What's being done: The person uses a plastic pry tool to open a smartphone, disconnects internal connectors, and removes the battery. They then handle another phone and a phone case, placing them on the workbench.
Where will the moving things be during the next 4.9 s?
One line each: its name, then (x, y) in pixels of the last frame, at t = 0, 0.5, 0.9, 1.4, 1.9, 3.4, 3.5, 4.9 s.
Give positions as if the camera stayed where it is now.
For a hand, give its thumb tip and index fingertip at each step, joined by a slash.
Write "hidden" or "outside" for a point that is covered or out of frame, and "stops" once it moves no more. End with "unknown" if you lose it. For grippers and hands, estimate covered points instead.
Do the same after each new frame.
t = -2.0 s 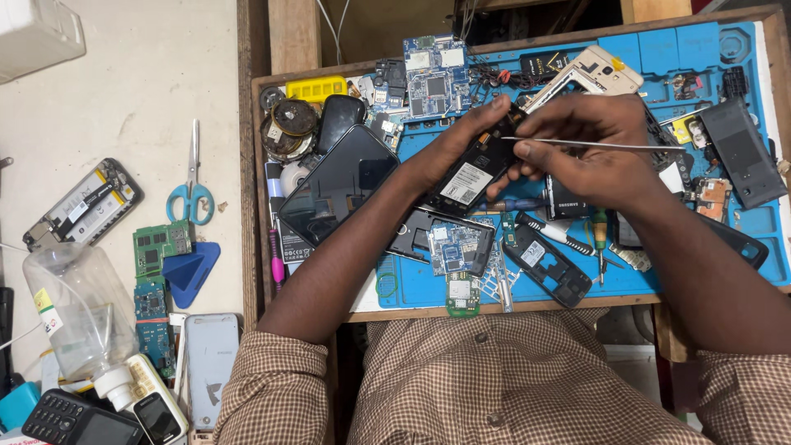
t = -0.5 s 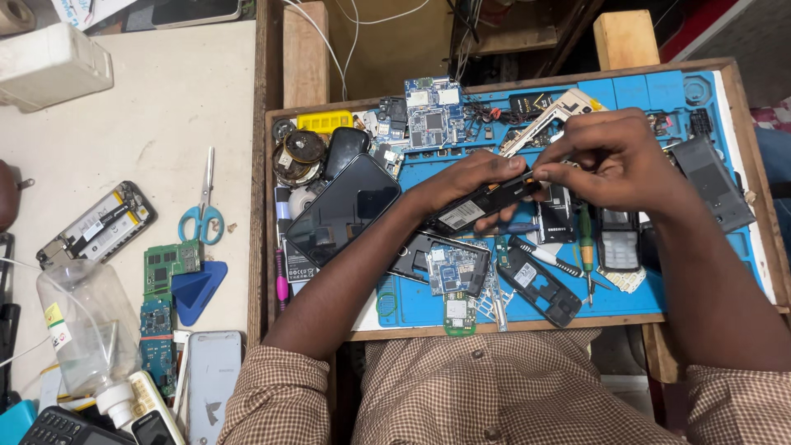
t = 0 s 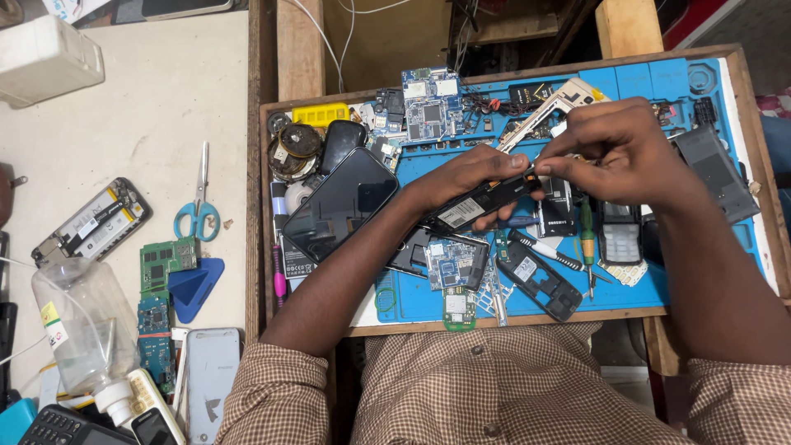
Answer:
thin metal tweezers (pry tool): (562, 158) (561, 158) (560, 157) (557, 158) (559, 156) (575, 145) (575, 145) (564, 157)
left hand: (525, 157)/(537, 196) (516, 152)/(532, 194) (515, 149)/(531, 193) stops
right hand: (546, 171)/(544, 160) (540, 169)/(543, 159) (541, 169)/(545, 159) (538, 169)/(542, 161) (539, 167)/(539, 155) (557, 153)/(556, 149) (555, 156)/(554, 151) (540, 165)/(542, 156)

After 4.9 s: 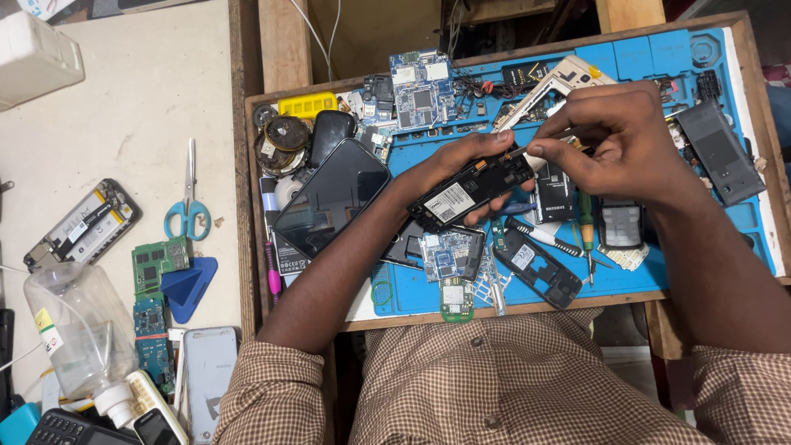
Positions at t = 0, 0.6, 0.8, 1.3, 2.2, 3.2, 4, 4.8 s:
black opened smartphone with white label: (471, 189) (462, 183) (459, 177) (462, 172) (465, 177) (465, 183) (464, 181) (455, 140)
thin metal tweezers (pry tool): (566, 140) (604, 127) (592, 121) (569, 130) (581, 140) (564, 149) (564, 147) (533, 111)
left hand: (509, 132)/(527, 175) (486, 119)/(530, 161) (474, 114)/(524, 151) (471, 110)/(526, 151) (477, 121)/(525, 168) (495, 129)/(527, 176) (492, 127)/(529, 174) (418, 82)/(496, 79)
right hand: (540, 149)/(542, 140) (603, 126)/(605, 115) (597, 121)/(599, 112) (572, 134)/(578, 121) (581, 145)/(585, 131) (539, 162)/(542, 150) (542, 162)/(544, 150) (530, 111)/(532, 101)

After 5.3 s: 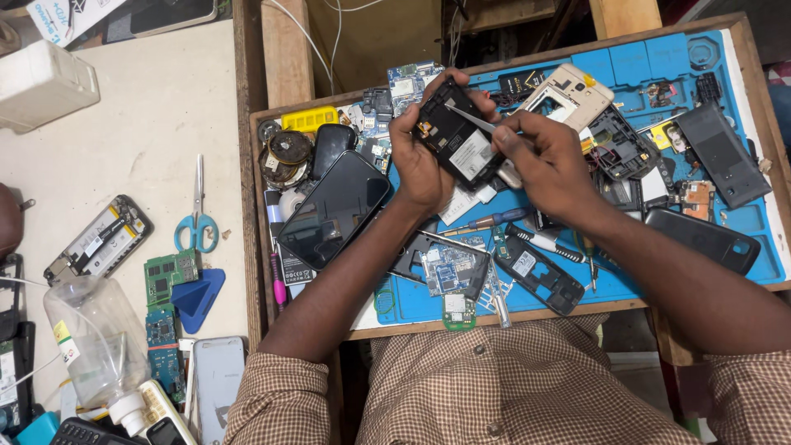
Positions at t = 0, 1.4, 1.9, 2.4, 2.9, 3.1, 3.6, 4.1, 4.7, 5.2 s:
black opened smartphone with white label: (459, 136) (470, 130) (470, 131) (474, 109) (483, 105) (485, 105) (489, 114) (493, 115) (484, 132) (444, 146)
thin metal tweezers (pry tool): (486, 126) (488, 123) (490, 120) (479, 124) (482, 119) (483, 119) (505, 117) (518, 113) (516, 118) (511, 119)
left hand: (411, 102)/(462, 87) (431, 113)/(469, 82) (428, 110)/(468, 90) (442, 114)/(457, 68) (452, 115)/(463, 63) (451, 117)/(463, 69) (461, 120)/(473, 67) (467, 119)/(480, 67) (447, 106)/(470, 63) (382, 90)/(458, 97)
right hand: (500, 132)/(490, 137) (504, 136)/(495, 147) (501, 129)/(493, 137) (494, 135)/(489, 155) (497, 131)/(490, 150) (498, 131)/(490, 150) (523, 116)/(519, 142) (529, 115)/(515, 136) (523, 124)/(509, 127) (516, 130)/(500, 108)

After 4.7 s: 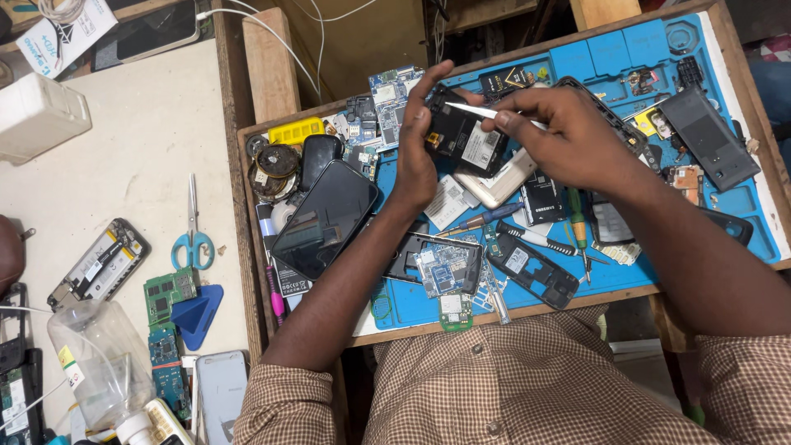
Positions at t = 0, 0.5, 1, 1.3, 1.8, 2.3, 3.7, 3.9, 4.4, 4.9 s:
black opened smartphone with white label: (466, 131) (428, 147) (431, 157) (445, 171) (448, 174) (446, 175) (437, 155) stops
thin metal tweezers (pry tool): (497, 115) (491, 117) (510, 118) (521, 118) (535, 105) (528, 111) (490, 142) (488, 143) (501, 137) (523, 125)
left hand: (426, 107)/(448, 62) (362, 95)/(438, 97) (375, 87)/(457, 109) (403, 94)/(487, 134) (412, 105)/(495, 138) (412, 98)/(492, 134) (375, 79)/(459, 101) (377, 79)/(462, 102) (387, 82)/(464, 106) (385, 79)/(460, 107)
right hand: (504, 120)/(491, 124) (497, 127)/(480, 106) (509, 126)/(499, 109) (527, 119)/(524, 108) (533, 99)/(543, 70) (527, 97)/(534, 72) (498, 146)/(505, 138) (495, 144)/(504, 134) (511, 132)/(520, 123) (521, 114)/(542, 103)

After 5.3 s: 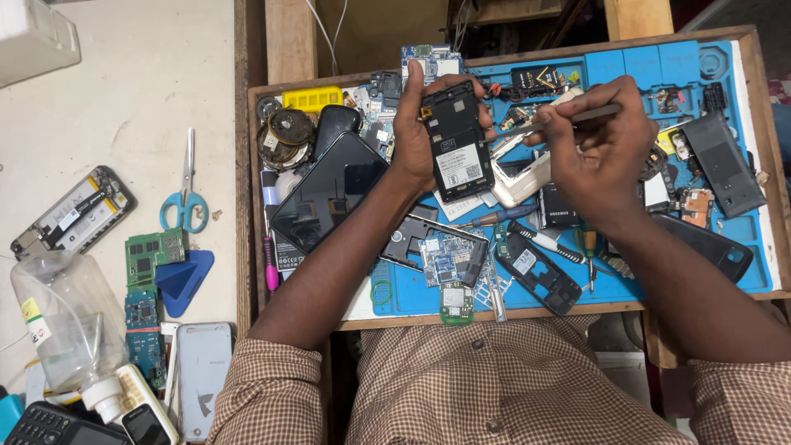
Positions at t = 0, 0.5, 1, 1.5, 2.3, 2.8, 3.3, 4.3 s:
thin metal tweezers (pry tool): (552, 125) (540, 128) (550, 108) (554, 111) (549, 107) (549, 108) (546, 107) (603, 94)
left hand: (407, 62)/(477, 91) (408, 66)/(477, 92) (411, 65)/(476, 88) (414, 66)/(475, 88) (421, 73)/(470, 87) stops
right hand: (549, 108)/(571, 111) (537, 112)/(554, 115) (550, 87)/(576, 84) (553, 89)/(579, 90) (553, 85)/(576, 79) (554, 83)/(577, 77) (551, 82)/(574, 75) (607, 78)/(632, 75)

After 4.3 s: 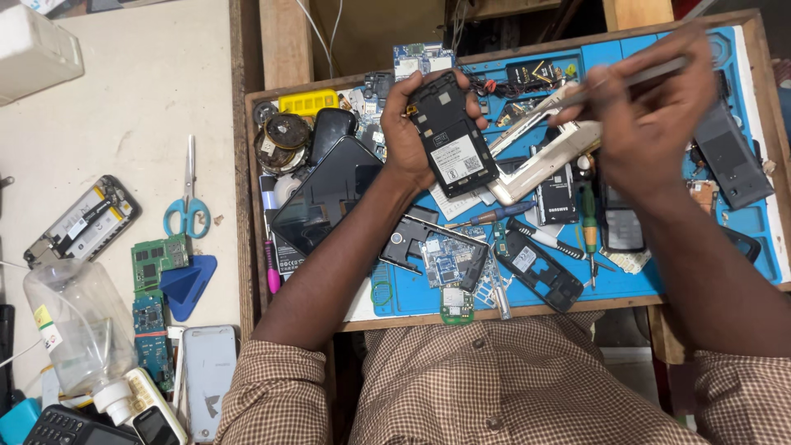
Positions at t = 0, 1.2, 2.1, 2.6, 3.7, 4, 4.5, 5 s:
black opened smartphone with white label: (451, 135) (444, 133) (449, 131) (461, 147) (465, 170) (464, 166) (468, 174) (467, 174)
thin metal tweezers (pry tool): (598, 90) (546, 110) (572, 101) (520, 134) (510, 122) (491, 151) (508, 121) (507, 132)
left hand: (416, 76)/(465, 84) (403, 77)/(452, 82) (407, 77)/(459, 82) (421, 68)/(481, 91) (465, 80)/(506, 131) (456, 72)/(502, 117) (474, 83)/(505, 135) (469, 85)/(513, 138)
right hand: (601, 74)/(626, 70) (544, 90)/(568, 80) (576, 79)/(605, 80) (529, 126)/(540, 108) (509, 111)/(530, 100) (500, 147)/(518, 141) (510, 109)/(525, 97) (504, 119)/(520, 114)

